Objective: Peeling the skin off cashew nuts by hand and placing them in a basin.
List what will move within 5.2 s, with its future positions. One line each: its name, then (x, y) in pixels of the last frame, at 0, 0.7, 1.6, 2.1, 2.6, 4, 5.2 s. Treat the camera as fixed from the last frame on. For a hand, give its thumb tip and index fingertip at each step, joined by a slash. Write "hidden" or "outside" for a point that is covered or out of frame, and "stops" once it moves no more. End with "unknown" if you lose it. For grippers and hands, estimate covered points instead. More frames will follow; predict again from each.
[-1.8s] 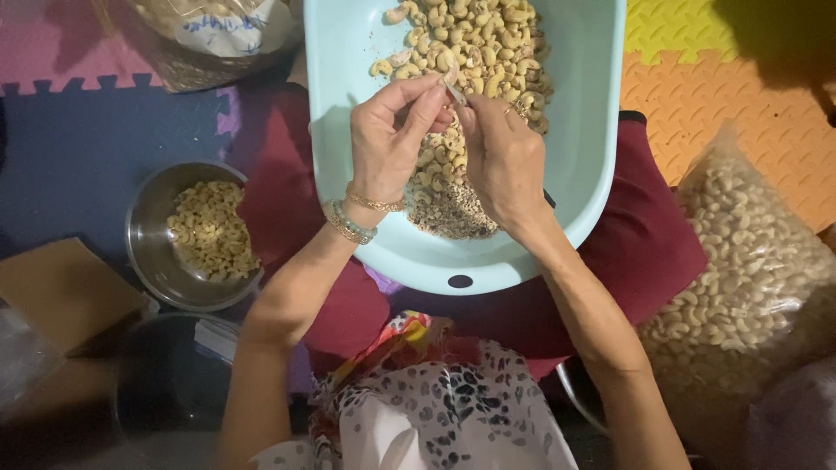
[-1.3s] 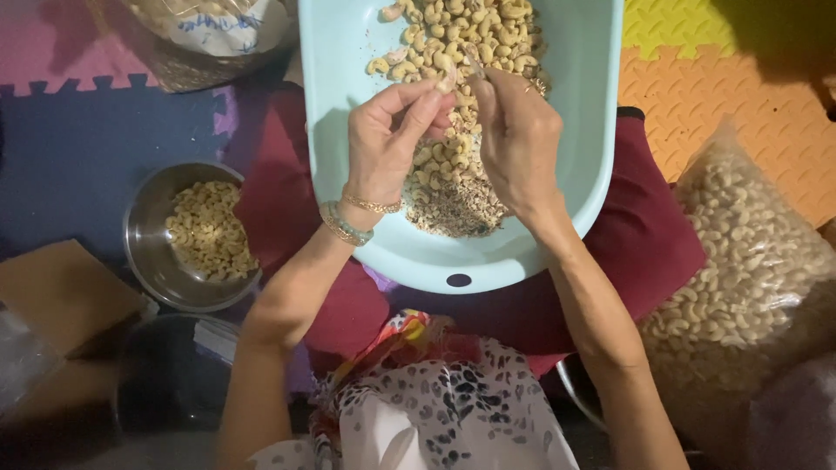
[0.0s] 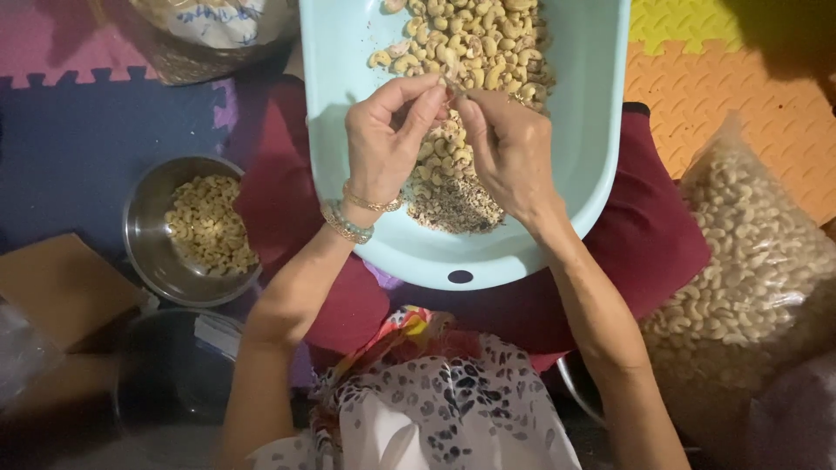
pale cashew nut: (447, 76) (445, 81) (443, 86) (437, 87) (451, 100) (447, 95) (444, 92)
small black-handled peeling knife: (458, 90) (460, 85) (457, 95) (469, 88) hidden (462, 104) (455, 111)
left hand: (440, 100)/(443, 79) (444, 100)/(442, 77) (436, 100)/(437, 86) (433, 96)/(433, 82) (432, 109)/(447, 99) (427, 113)/(438, 94) (425, 111)/(437, 91)
right hand: (460, 103)/(450, 108) (462, 95)/(460, 93) (459, 107)/(452, 105) (472, 97)/(469, 88) (462, 101)/(458, 81) (466, 122)/(459, 106) (463, 122)/(456, 112)

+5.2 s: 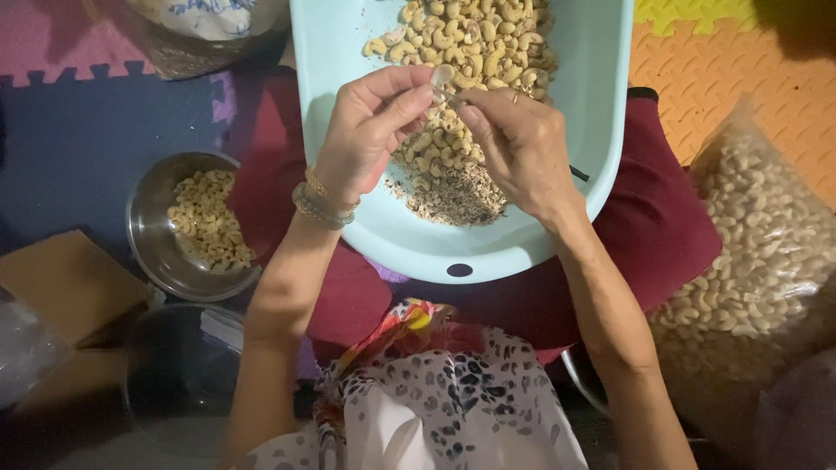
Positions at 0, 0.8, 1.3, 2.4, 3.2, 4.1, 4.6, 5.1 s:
pale cashew nut: (441, 80) (438, 87) (436, 78) (436, 81) (457, 108) (454, 83) (453, 74) (450, 74)
small black-handled peeling knife: (453, 99) (450, 106) (459, 84) (455, 91) hidden (463, 96) (463, 95) (464, 84)
left hand: (422, 100)/(434, 79) (418, 103)/(434, 83) (419, 95)/(435, 71) (417, 96)/(434, 76) (450, 131)/(455, 113) (432, 106)/(443, 90) (442, 99)/(445, 76) (444, 98)/(444, 76)
right hand: (461, 111)/(454, 100) (459, 117)/(446, 115) (474, 99)/(465, 81) (467, 101)/(465, 80) (463, 111)/(465, 96) (470, 109)/(458, 98) (471, 110)/(461, 101) (472, 97)/(462, 86)

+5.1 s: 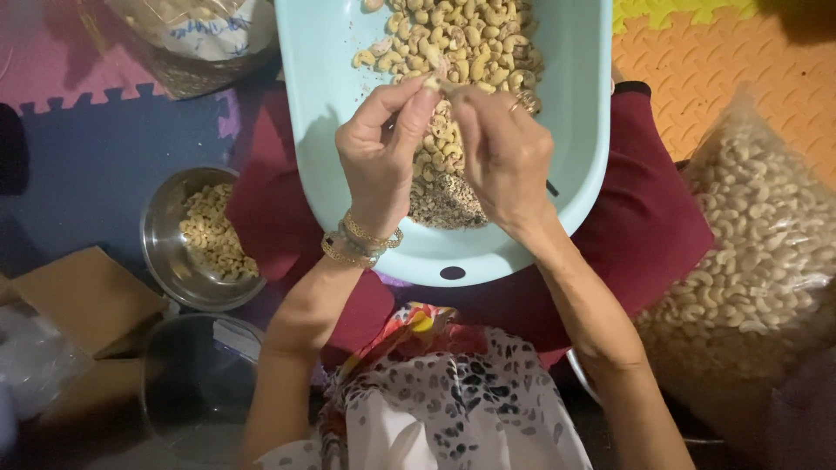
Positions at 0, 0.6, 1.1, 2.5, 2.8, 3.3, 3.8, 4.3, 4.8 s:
pale cashew nut: (434, 80) (447, 95) (435, 82) (431, 81) (427, 80) (427, 86) (427, 92) (431, 96) (425, 86)
small black-handled peeling knife: (449, 89) (451, 95) (452, 100) (444, 102) (444, 100) (440, 102) (437, 108) (454, 84) (437, 105)
left hand: (429, 105)/(428, 82) (436, 121)/(446, 108) (422, 107)/(430, 83) (417, 106)/(425, 89) (414, 104)/(424, 86) (420, 112)/(422, 92) (419, 111)/(419, 95) (427, 126)/(425, 106) (419, 117)/(419, 94)
right hand: (458, 102)/(448, 91) (455, 101)/(448, 88) (459, 108)/(453, 92) (453, 114)/(447, 97) (452, 111)/(448, 92) (449, 112)/(435, 103) (445, 121)/(436, 110) (461, 92)/(453, 75) (447, 118)/(438, 104)

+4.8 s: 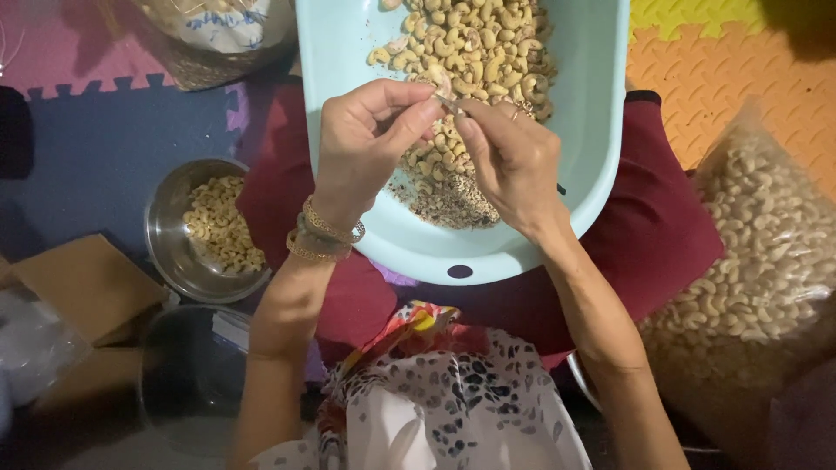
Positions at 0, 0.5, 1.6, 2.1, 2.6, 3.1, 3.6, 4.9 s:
pale cashew nut: (440, 86) (447, 99) (438, 80) (438, 79) (437, 78) (433, 78) (435, 89) (447, 106)
small black-handled peeling knife: (451, 106) (466, 92) (452, 111) (453, 110) (454, 107) (450, 106) (461, 98) hidden
left hand: (434, 117)/(435, 94) (440, 127)/(442, 117) (423, 105)/(430, 88) (423, 104)/(430, 88) (428, 106)/(431, 89) (422, 105)/(427, 91) (430, 113)/(428, 99) (439, 129)/(442, 115)
right hand: (461, 119)/(452, 105) (475, 101)/(469, 89) (460, 121)/(458, 109) (460, 119)/(458, 108) (462, 119)/(460, 106) (459, 117)/(459, 105) (469, 109)/(460, 105) (465, 106)/(460, 84)

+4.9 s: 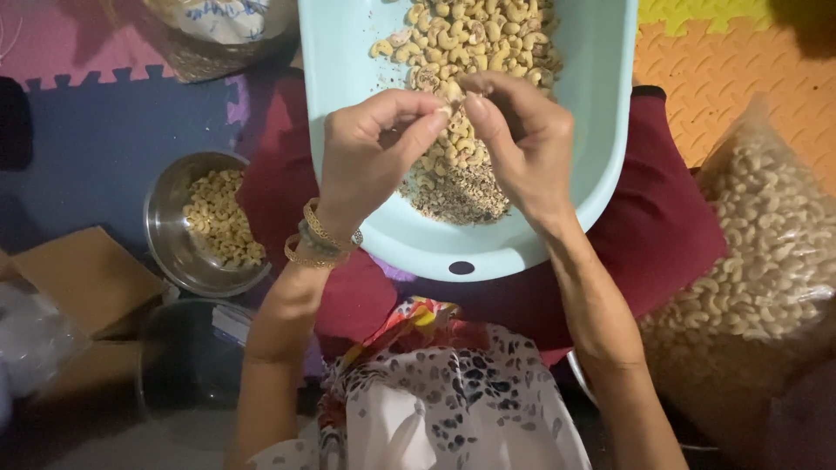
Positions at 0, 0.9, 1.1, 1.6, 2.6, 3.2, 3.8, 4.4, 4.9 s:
pale cashew nut: (449, 102) (439, 101) (442, 98) (446, 97) (448, 74) (444, 76) (440, 83) (456, 102) (440, 93)
small black-handled peeling knife: hidden (463, 107) (461, 110) (470, 97) (459, 106) (460, 102) (459, 105) (473, 83) (457, 107)
left hand: (442, 125)/(445, 111) (434, 115)/(432, 96) (438, 114)/(438, 94) (436, 116)/(442, 103) (427, 102)/(435, 84) (429, 107)/(433, 88) (430, 108)/(432, 89) (443, 128)/(446, 111) (432, 115)/(434, 95)
right hand: (468, 102)/(463, 80) (473, 119)/(461, 108) (467, 119)/(460, 109) (477, 104)/(471, 102) (467, 115)/(465, 102) (468, 111)/(469, 97) (467, 116)/(464, 107) (481, 92)/(473, 88) (466, 117)/(462, 111)

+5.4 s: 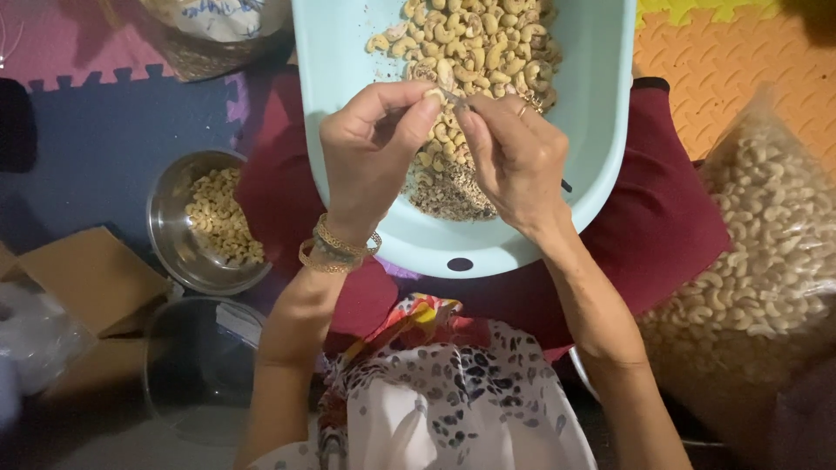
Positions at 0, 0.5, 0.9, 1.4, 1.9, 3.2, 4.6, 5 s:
pale cashew nut: (439, 89) (432, 91) (438, 91) (440, 70) (437, 72) (440, 93) (445, 93) (438, 87)
small black-handled peeling knife: (457, 101) (448, 101) (463, 85) (452, 99) (452, 97) (463, 96) (468, 100) (458, 105)
left hand: (431, 111)/(434, 91) (419, 114)/(423, 96) (419, 115)/(427, 102) (420, 99)/(427, 80) (415, 100)/(421, 83) (425, 109)/(439, 87) (434, 104)/(447, 110) (429, 109)/(437, 92)
right hand: (462, 111)/(461, 103) (457, 106)/(458, 97) (472, 96)/(461, 94) (465, 110)/(461, 97) (462, 103)/(466, 89) (468, 108)/(462, 99) (479, 110)/(466, 100) (468, 115)/(464, 107)

